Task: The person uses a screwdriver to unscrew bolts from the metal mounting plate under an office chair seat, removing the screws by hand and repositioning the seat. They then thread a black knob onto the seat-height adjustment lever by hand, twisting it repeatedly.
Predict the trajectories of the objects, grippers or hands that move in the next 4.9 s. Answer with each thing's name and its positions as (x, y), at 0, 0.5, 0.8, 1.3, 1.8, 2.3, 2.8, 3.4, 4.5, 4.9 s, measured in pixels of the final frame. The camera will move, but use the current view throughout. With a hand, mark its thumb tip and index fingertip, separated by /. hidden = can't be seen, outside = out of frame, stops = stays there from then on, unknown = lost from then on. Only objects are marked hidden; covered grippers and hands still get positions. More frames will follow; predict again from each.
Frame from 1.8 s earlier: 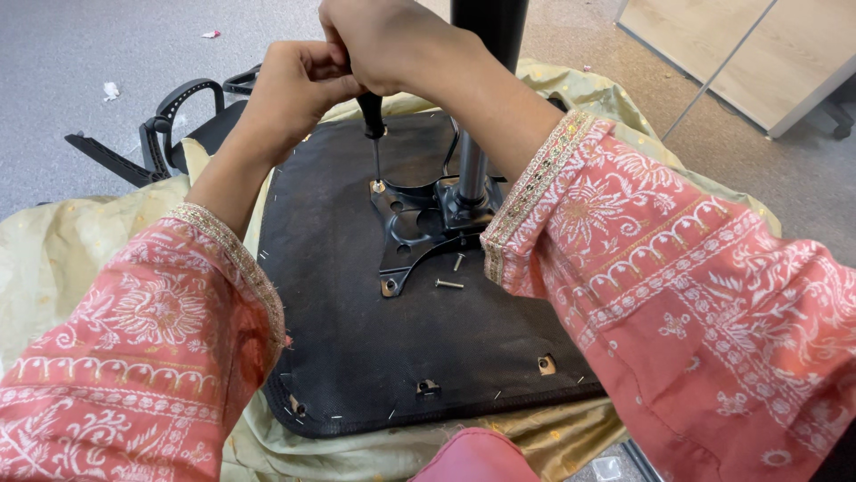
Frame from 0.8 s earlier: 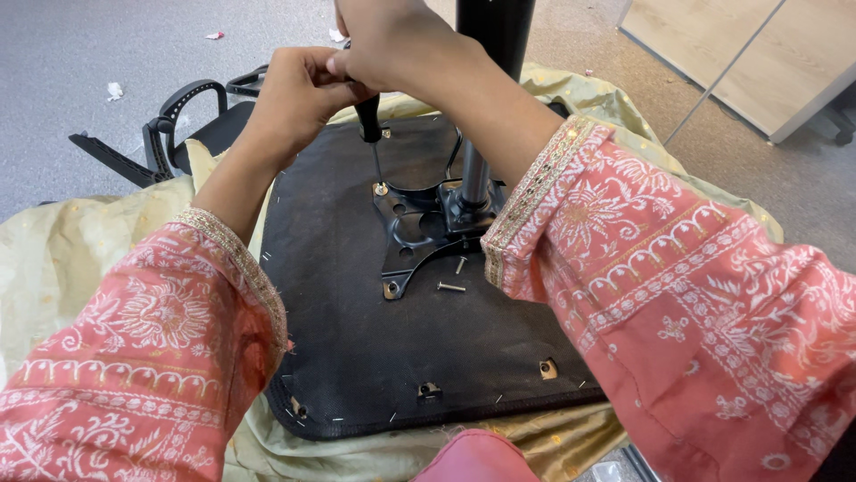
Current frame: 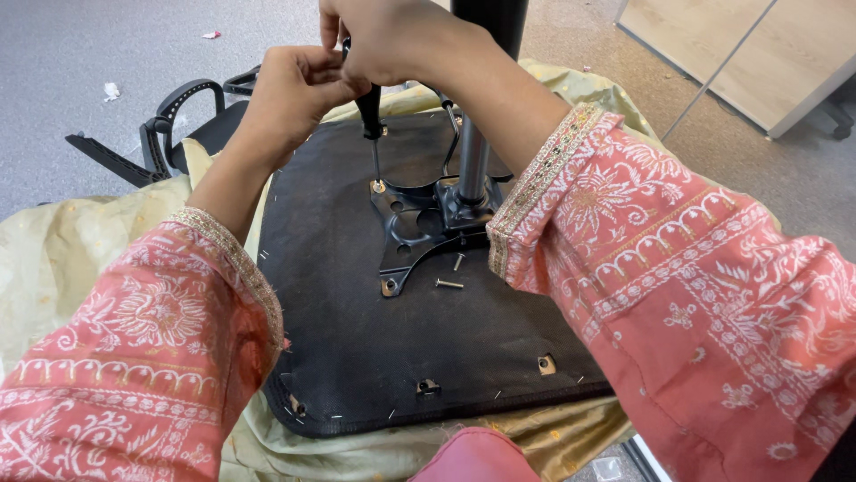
right hand: (361, 85)/(348, 46) (364, 69)/(356, 39) (333, 67)/(346, 31) (350, 73)/(345, 42) (323, 56)/(343, 20) (369, 64)/(338, 39) (333, 50)/(347, 18) (319, 57)/(348, 33) (374, 66)/(351, 46) (352, 54)/(368, 43)

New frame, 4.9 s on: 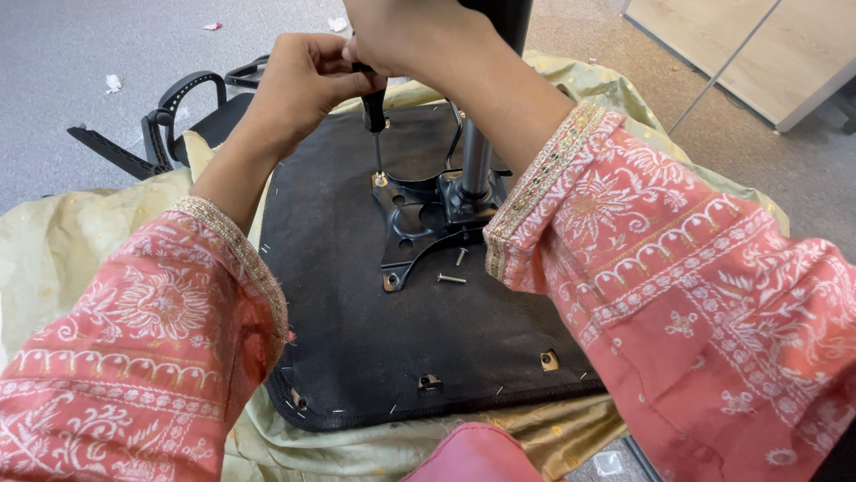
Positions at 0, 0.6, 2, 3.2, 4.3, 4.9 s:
right hand: (352, 49)/(368, 38) (336, 41)/(359, 22) (331, 41)/(357, 31) (349, 56)/(346, 37) (311, 33)/(346, 22) (321, 44)/(352, 30)

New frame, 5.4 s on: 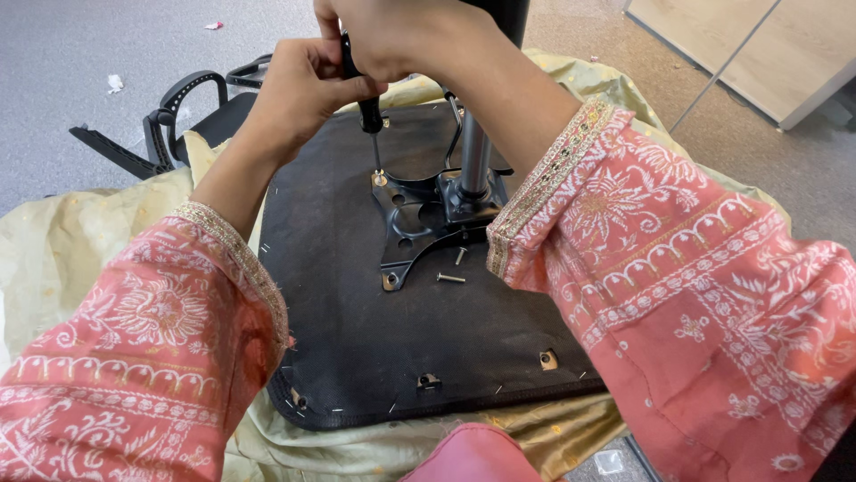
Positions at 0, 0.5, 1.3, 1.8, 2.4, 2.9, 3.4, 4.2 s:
right hand: (371, 76)/(349, 42) (351, 68)/(348, 23) (356, 63)/(340, 31) (336, 61)/(351, 28) (315, 51)/(344, 32) (324, 59)/(356, 45) (350, 59)/(344, 33) (355, 68)/(356, 40)

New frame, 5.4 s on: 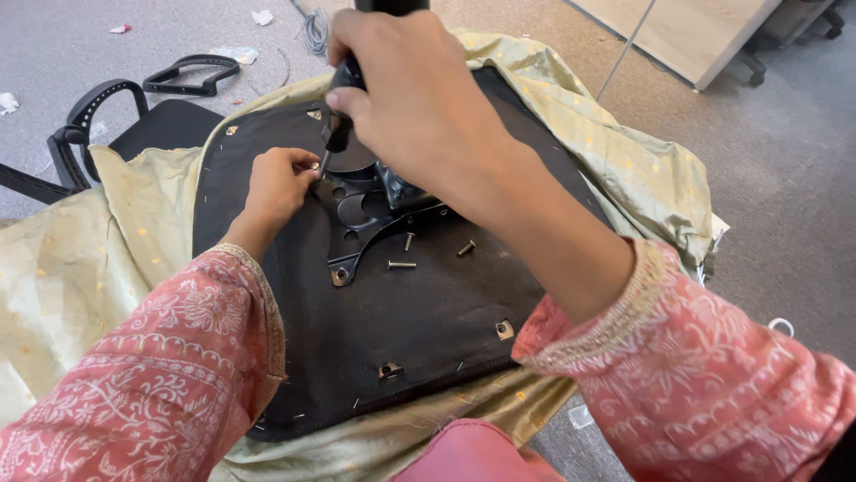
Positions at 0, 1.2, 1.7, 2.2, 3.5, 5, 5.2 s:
black-handled screwdriver: (341, 123) (469, 282) (476, 268) stops
left hand: (316, 172)/(314, 159) (311, 163)/(297, 177) (296, 150)/(298, 158) (318, 165)/(318, 162) (326, 172)/(319, 170) (320, 173)/(315, 169) (326, 169)/(318, 159)
right hand: (328, 96)/(338, 56) (543, 273)/(529, 275) (547, 257)/(536, 266) stops

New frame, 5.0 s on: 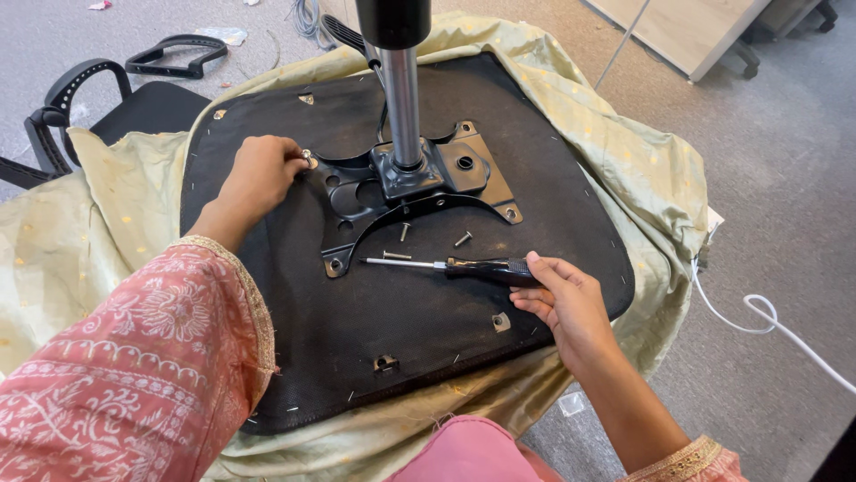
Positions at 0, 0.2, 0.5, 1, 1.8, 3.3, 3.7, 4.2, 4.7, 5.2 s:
black-handled screwdriver: (459, 268) (458, 268) (460, 270) (460, 268) (492, 246) (500, 226) (504, 226) (501, 228) (504, 229) (468, 220)
silver bolt: (308, 157) (308, 157) (310, 159) (308, 137) (369, 211) (411, 237) stops
left hand: (305, 162)/(301, 157) (312, 158)/(303, 148) (311, 157)/(311, 153) (302, 120)/(289, 143) (358, 214)/(364, 214) (313, 333)/(261, 293) (309, 331)/(246, 297) unknown
right hand: (534, 255)/(521, 269) (534, 255)/(521, 270) (534, 256)/(521, 270) (534, 255)/(521, 269) (578, 248)/(553, 260) (584, 238)/(561, 252) (589, 240)/(564, 256) (588, 241)/(563, 255) (588, 241)/(562, 256) (550, 238)/(525, 254)

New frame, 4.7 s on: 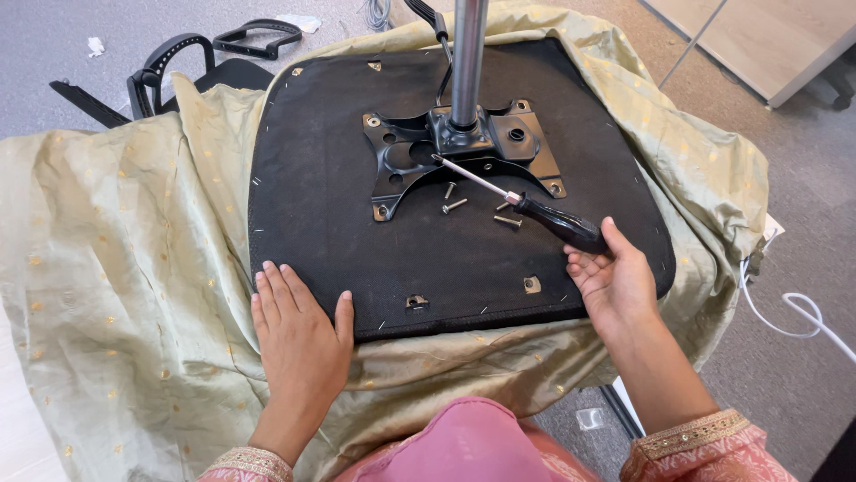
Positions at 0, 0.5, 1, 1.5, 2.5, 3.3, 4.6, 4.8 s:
black-handled screwdriver: (530, 208) (496, 196) (355, 224) (282, 241) (244, 312) (233, 298) (188, 221) (185, 205)
black office chair seat with mounting plate: (452, 178) (452, 178) (452, 178) (452, 178) (454, 168) (449, 170) (422, 168) (418, 168)
left hand: (347, 295)/(281, 266) (360, 289)/(316, 264) (398, 241)/(411, 255) (343, 256)/(332, 264) (285, 307)/(288, 308) (272, 292)/(279, 295) (228, 234)/(228, 238) (222, 220)/(218, 224)
right hand: (611, 220)/(585, 235) (575, 215)/(550, 230) (433, 260)/(423, 261) (519, 188)/(510, 193) (646, 179)/(659, 209) (637, 189)/(651, 224) (603, 232)/(607, 271) (595, 240)/(596, 281)

